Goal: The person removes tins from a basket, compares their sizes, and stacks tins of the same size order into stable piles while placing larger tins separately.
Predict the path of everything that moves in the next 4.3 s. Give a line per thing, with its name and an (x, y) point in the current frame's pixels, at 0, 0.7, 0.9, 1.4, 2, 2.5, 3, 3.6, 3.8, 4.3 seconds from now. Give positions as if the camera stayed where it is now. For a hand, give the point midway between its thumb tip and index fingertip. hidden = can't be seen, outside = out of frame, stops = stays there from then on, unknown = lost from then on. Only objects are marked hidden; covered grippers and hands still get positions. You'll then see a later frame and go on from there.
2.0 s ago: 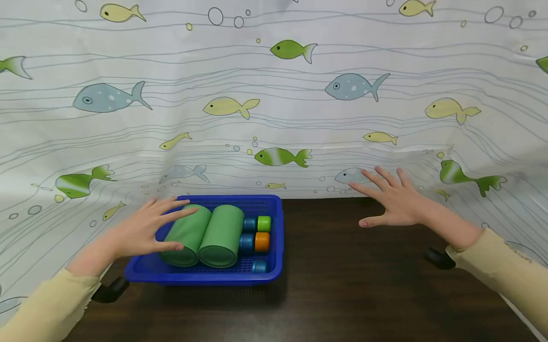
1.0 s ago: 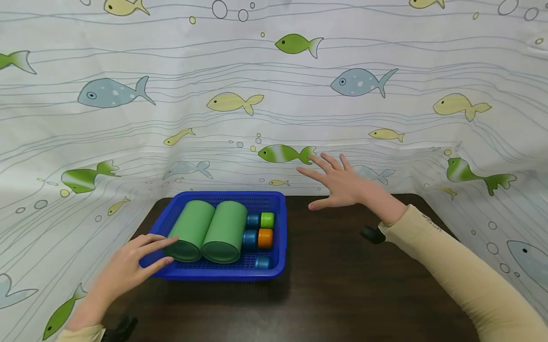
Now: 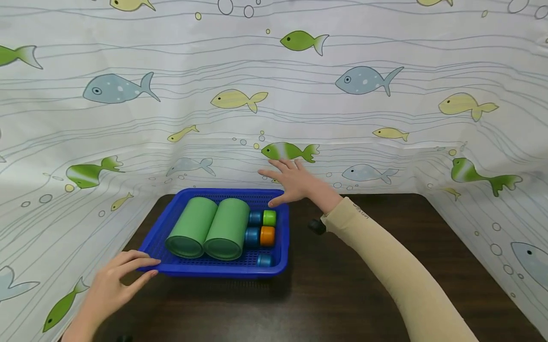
small blue tin: (255, 219) (255, 219) (255, 219) (255, 219) (253, 218) (256, 213) (264, 200) (289, 196) (295, 198) (309, 203)

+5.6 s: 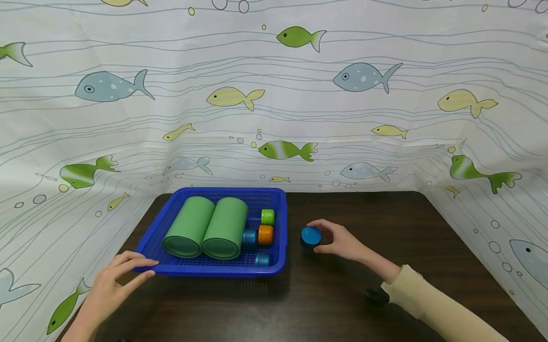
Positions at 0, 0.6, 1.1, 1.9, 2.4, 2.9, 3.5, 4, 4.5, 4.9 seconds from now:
small blue tin: (311, 237) (313, 252) stops
right hand: (306, 238) (309, 252) (311, 253) (312, 251) (312, 251) (312, 251) (312, 252) (315, 243) (305, 216) (289, 200)

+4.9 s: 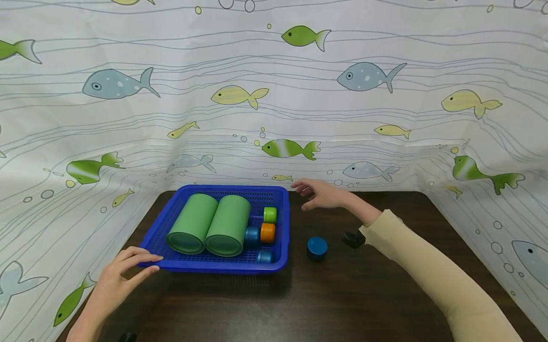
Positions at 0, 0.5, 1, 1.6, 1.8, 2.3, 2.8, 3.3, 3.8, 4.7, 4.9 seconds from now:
small lime green tin: (271, 215) (271, 215) (271, 215) (271, 215) (271, 215) (271, 215) (269, 221) (268, 220) (267, 209) (299, 209) (305, 212)
right hand: (292, 198) (269, 191) (256, 198) (250, 206) (250, 208) (256, 212) (257, 220) (257, 220) (258, 214) (293, 209) (300, 212)

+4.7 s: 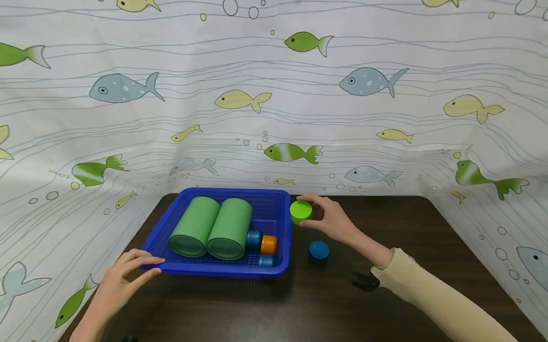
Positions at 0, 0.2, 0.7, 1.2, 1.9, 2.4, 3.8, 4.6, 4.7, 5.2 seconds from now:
small lime green tin: (301, 212) (307, 215) (315, 219) (317, 222) (320, 234) (322, 239) (322, 244) stops
right hand: (295, 213) (302, 215) (308, 220) (310, 223) (313, 236) (315, 240) (313, 246) (314, 246) (314, 247) (308, 235)

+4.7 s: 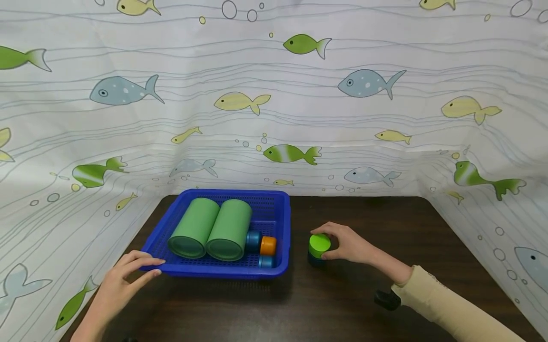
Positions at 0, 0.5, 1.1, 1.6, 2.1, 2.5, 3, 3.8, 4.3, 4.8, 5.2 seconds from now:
small blue tin: (253, 240) (253, 240) (253, 240) (253, 240) (253, 240) (253, 240) (252, 238) (253, 237) (255, 229) (254, 218) (261, 213)
right hand: (313, 248) (307, 236) (280, 218) (256, 217) (250, 222) (246, 227) (245, 236) (245, 239) (245, 232) (247, 220) (256, 215)

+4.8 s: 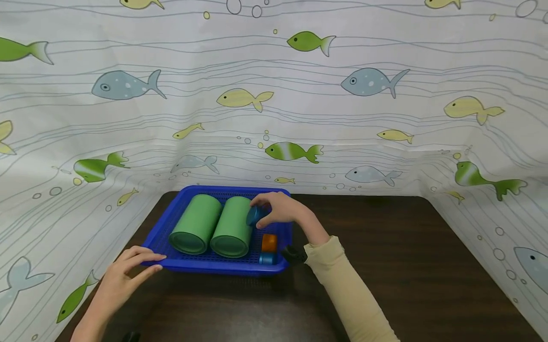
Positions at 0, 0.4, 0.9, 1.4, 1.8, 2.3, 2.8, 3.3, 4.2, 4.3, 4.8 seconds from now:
small blue tin: (255, 216) (263, 210) (279, 205) (302, 207) (310, 211) (319, 220) (321, 228) (322, 233) stops
right hand: (248, 217) (257, 212) (275, 206) (297, 207) (306, 211) (314, 220) (317, 228) (318, 233) stops

